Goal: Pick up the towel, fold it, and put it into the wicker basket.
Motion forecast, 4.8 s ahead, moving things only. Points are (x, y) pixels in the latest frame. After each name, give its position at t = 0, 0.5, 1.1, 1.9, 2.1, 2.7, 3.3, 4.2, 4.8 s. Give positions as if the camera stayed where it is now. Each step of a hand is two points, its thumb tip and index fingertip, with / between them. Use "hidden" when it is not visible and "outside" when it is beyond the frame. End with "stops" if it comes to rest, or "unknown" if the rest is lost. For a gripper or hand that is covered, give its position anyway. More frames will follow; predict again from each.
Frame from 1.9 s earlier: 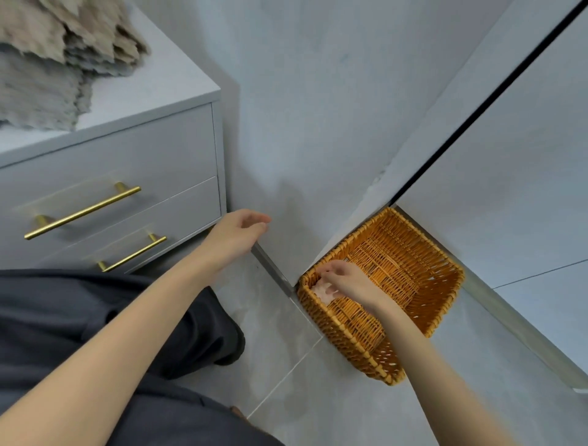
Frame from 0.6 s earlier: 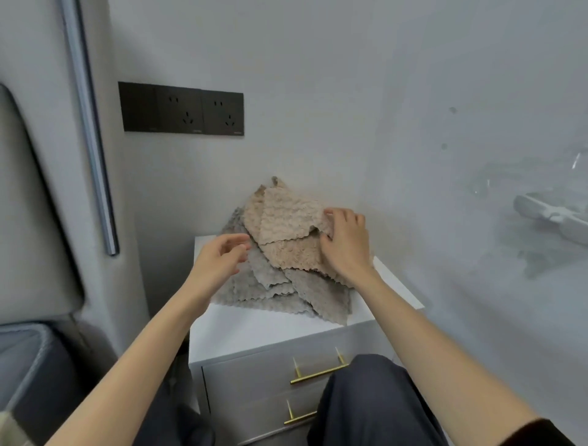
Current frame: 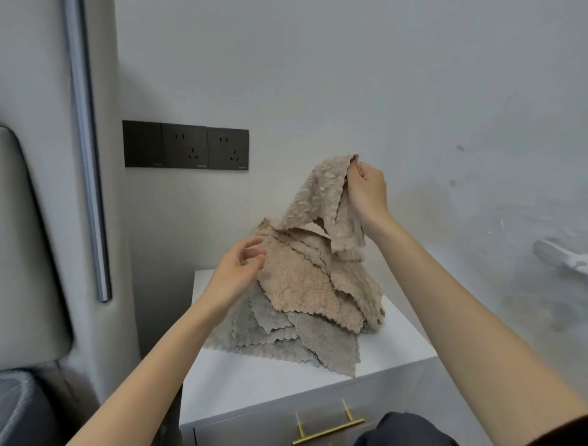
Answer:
beige textured towel: (329, 200) (285, 306) (259, 363) (258, 357) (257, 350) (273, 327) (265, 361) stops
left hand: (263, 253)/(264, 234) (229, 271)/(240, 269) (205, 315)/(202, 307) (190, 322)/(168, 346) (182, 307)/(173, 331) (185, 283)/(198, 293) (197, 338)/(191, 352) (192, 345)/(181, 355) (258, 355)/(251, 324)
right hand: (351, 155)/(357, 182) (305, 207)/(299, 235) (279, 277)/(280, 267) (314, 352)/(333, 369) (325, 323)/(327, 338) (356, 285)/(351, 285) (321, 326)/(332, 337) (330, 337)/(339, 334) (271, 358)/(269, 325)

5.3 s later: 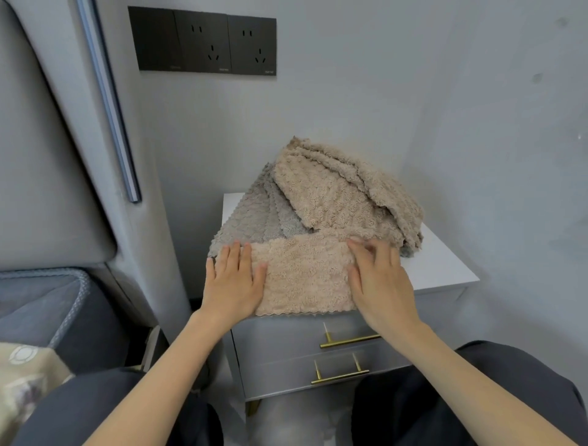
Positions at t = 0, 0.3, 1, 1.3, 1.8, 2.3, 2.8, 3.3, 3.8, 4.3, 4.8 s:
beige textured towel: (303, 274) (304, 274) (279, 243) (266, 244) (264, 252) (262, 253) (264, 249) stops
left hand: (262, 260)/(246, 239) (254, 249)/(251, 235) (259, 276)/(248, 274) (260, 274)/(256, 273) (246, 275)/(238, 258) (236, 277)/(248, 288) (252, 289)/(251, 287) (240, 277)/(219, 299) (237, 286)/(255, 291) (247, 296)/(253, 285) (241, 290)/(248, 277)
right hand: (352, 265)/(354, 241) (360, 254)/(374, 256) (277, 161)/(272, 159) (241, 171)/(235, 166) (266, 247)/(264, 250) (297, 306)/(281, 295) (298, 279)/(313, 297) (300, 271)/(317, 289) (286, 290)/(272, 287) (301, 293)/(288, 264) (299, 278)/(286, 269)

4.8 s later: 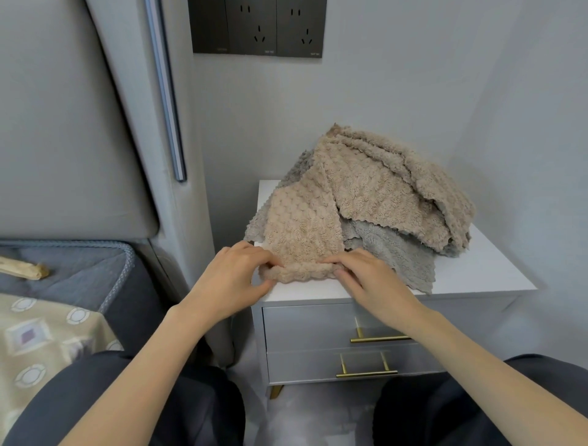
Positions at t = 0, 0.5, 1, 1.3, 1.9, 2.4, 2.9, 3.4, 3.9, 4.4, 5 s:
beige textured towel: (303, 235) (303, 241) (302, 240) (302, 238) (303, 237) (304, 249) (302, 248) (302, 246) (300, 245) (303, 267) (301, 264)
left hand: (276, 276)/(283, 264) (278, 263)/(268, 276) (275, 266)/(293, 263) (277, 279)/(294, 273) (274, 273)/(285, 254) (273, 259)/(262, 264) (273, 266)/(286, 261) (279, 294)/(282, 268) (267, 272)/(274, 255) (271, 268)/(259, 275) (274, 286)/(284, 284)
right hand: (334, 269)/(322, 259) (337, 259)/(338, 262) (333, 261)/(321, 259) (319, 286)/(311, 270) (347, 272)/(332, 255) (339, 260)/(340, 261) (323, 264)/(313, 259) (324, 284)/(318, 266) (342, 268)/(327, 252) (337, 260)/(332, 254) (323, 285)/(309, 273)

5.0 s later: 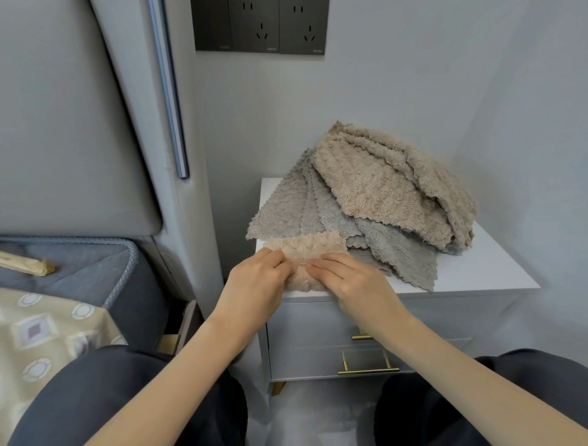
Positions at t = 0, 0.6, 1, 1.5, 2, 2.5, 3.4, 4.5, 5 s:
beige textured towel: (303, 261) (304, 259) (309, 261) (305, 262) (309, 263) (387, 250) outside outside outside
left hand: (276, 283)/(286, 281) (278, 270)/(283, 258) (280, 252)/(263, 267) (285, 259)/(264, 266) (291, 264)/(285, 258) (343, 238)/(335, 228) outside outside outside
right hand: (325, 282)/(311, 270) (336, 270)/(325, 247) (333, 255)/(349, 268) (331, 258)/(345, 264) (330, 264)/(332, 257) (403, 226)/(395, 234) outside outside outside

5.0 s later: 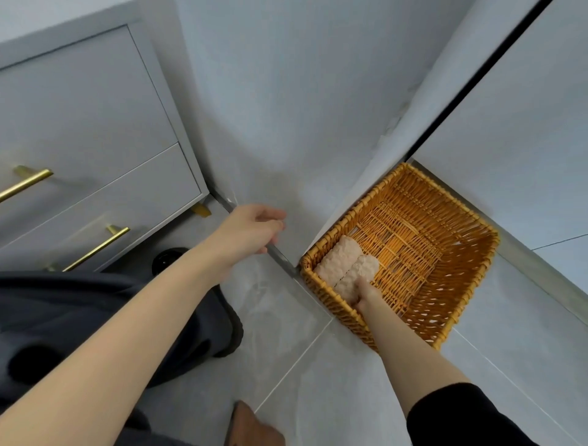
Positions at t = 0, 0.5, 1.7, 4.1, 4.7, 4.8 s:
beige textured towel: (358, 278) (358, 275) (327, 396) hidden hidden hidden
left hand: (280, 222)/(287, 211) (280, 218)/(285, 207) outside unknown
right hand: (354, 280)/(352, 285) (348, 283)/(359, 268) (112, 132)/(65, 110) unknown

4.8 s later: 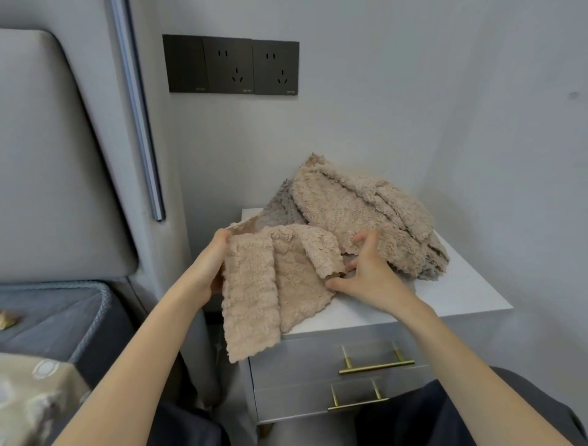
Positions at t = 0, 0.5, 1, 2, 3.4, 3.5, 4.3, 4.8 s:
beige checker-textured towel: (276, 278) (273, 278) (324, 264) (308, 284) (309, 284) (309, 284) (316, 289) (305, 291)
left hand: (235, 230)/(253, 246) (229, 250)/(229, 258) (255, 251)/(255, 222) (236, 261)/(219, 255) (238, 256)/(228, 255) (234, 258)/(228, 253) (267, 267)/(268, 255) (285, 285)/(281, 256)
right hand: (323, 282)/(349, 241) (335, 251)/(355, 228) (397, 236)/(403, 215) (366, 239)/(378, 234) (377, 249)/(383, 260) (378, 247)/(386, 258) (363, 256)/(364, 256) (306, 292)/(303, 259)

